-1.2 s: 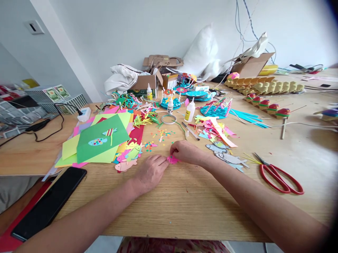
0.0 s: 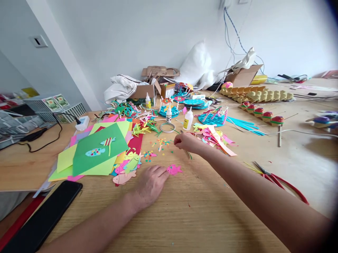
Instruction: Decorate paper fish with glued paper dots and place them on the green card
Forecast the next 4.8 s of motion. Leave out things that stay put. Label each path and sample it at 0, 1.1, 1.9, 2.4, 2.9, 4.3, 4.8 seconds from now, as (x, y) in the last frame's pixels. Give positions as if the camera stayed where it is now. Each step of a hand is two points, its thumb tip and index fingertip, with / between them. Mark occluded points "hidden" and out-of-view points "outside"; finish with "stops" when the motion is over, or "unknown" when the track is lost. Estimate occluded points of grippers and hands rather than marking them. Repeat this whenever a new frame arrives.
left hand: (164, 179)/(171, 174) (164, 179)/(171, 175) (164, 179)/(172, 175) (164, 179)/(173, 174) (161, 176)/(170, 174) (158, 140)/(160, 141) (156, 140)/(158, 142)
right hand: (180, 145)/(176, 146) (170, 141)/(168, 141) (163, 142)/(160, 143) (162, 142)/(160, 142) (162, 143)/(159, 143) (163, 140)/(162, 143) (164, 141)/(162, 143)

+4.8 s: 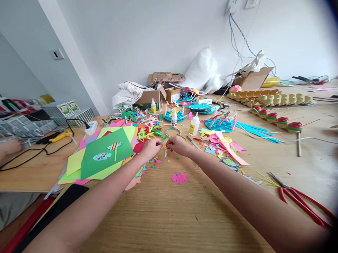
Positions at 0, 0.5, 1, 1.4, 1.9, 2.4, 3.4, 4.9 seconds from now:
yellow paper dot: hidden hidden (170, 153) (174, 158) (177, 161) (177, 166) hidden hidden
left hand: (161, 146)/(163, 148) (159, 147)/(160, 149) (167, 155)/(169, 158) (171, 161)/(171, 164) (172, 164)/(173, 166) (173, 166)/(175, 169) (167, 181)/(175, 184) (166, 182)/(176, 184)
right hand: (169, 147)/(167, 149) (171, 147)/(167, 147) (174, 156)/(172, 158) (178, 162)/(176, 164) (181, 164)/(179, 166) (182, 168)/(180, 170) (182, 179)/(180, 182) (184, 179)/(179, 181)

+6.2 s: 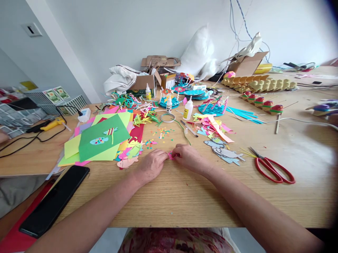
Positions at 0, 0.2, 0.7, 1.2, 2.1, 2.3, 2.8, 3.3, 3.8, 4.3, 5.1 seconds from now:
left hand: (161, 159)/(170, 160) (162, 159)/(170, 160) (162, 159)/(170, 161) (161, 159)/(169, 160) (162, 159)/(171, 160) (161, 155)/(168, 155) (150, 131)/(153, 132) (152, 134)/(154, 135) (152, 134)/(153, 135) (151, 134)/(153, 135) (153, 132)/(154, 134)
right hand: (178, 156)/(172, 159) (177, 155)/(172, 158) (175, 155)/(171, 157) (177, 156)/(173, 159) (190, 145)/(185, 147) (188, 145)/(184, 147) (181, 155)/(179, 160) (182, 157)/(179, 162) (186, 153)/(181, 157) (191, 145)/(189, 146) (190, 146)/(186, 149)

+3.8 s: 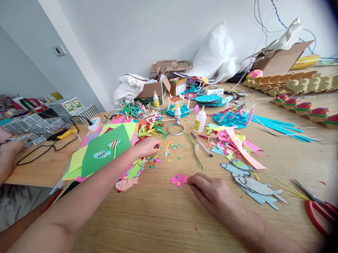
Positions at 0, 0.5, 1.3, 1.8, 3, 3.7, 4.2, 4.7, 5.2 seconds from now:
left hand: (156, 149)/(158, 150) (156, 149)/(158, 150) (158, 146)/(159, 148) (168, 145)/(171, 145) (163, 143)/(168, 143) (154, 149)/(157, 150) (154, 149)/(156, 151) (154, 147)/(157, 148) (157, 148)/(158, 150)
right hand: (194, 185)/(188, 187) (202, 174)/(198, 174) (199, 175)/(195, 177) (199, 173)/(194, 176) (197, 175)/(193, 178) (195, 177)/(192, 180) stops

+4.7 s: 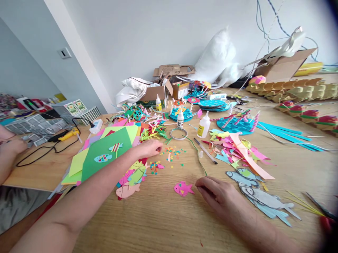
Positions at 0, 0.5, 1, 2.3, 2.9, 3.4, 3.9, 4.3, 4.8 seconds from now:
left hand: (156, 152)/(159, 153) (159, 153)/(160, 155) (160, 153)/(161, 155) (160, 149)/(160, 150) (160, 152)/(162, 153) (160, 153)/(161, 154) (158, 147)/(160, 149) (158, 147)/(160, 149) (168, 151)/(170, 152)
right hand: (200, 186)/(195, 191) (201, 187)/(196, 191) (200, 187)/(197, 191) (199, 187)/(196, 193) (198, 188)/(196, 193) (198, 187)/(196, 194) (199, 187)/(196, 193) (198, 189)/(194, 194) (179, 158)/(177, 159)

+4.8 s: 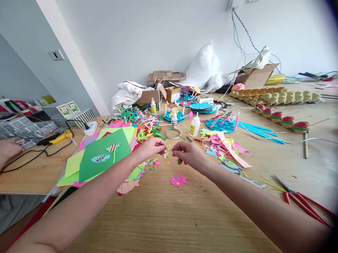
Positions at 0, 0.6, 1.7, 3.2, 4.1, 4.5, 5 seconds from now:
teal paper dot: (166, 147) (174, 153) (177, 163) (175, 181) hidden hidden (177, 184)
left hand: (165, 148)/(166, 149) (172, 154)/(174, 155) (175, 165)/(176, 167) (167, 182)/(173, 186) (166, 182)/(173, 186) (167, 183)/(176, 186) (172, 181)/(173, 183)
right hand: (175, 153)/(173, 154) (176, 155)/(176, 158) (179, 165)/(179, 168) (181, 182)/(177, 183) (179, 182)/(177, 183) (180, 181)/(179, 183) (179, 179)/(180, 183)

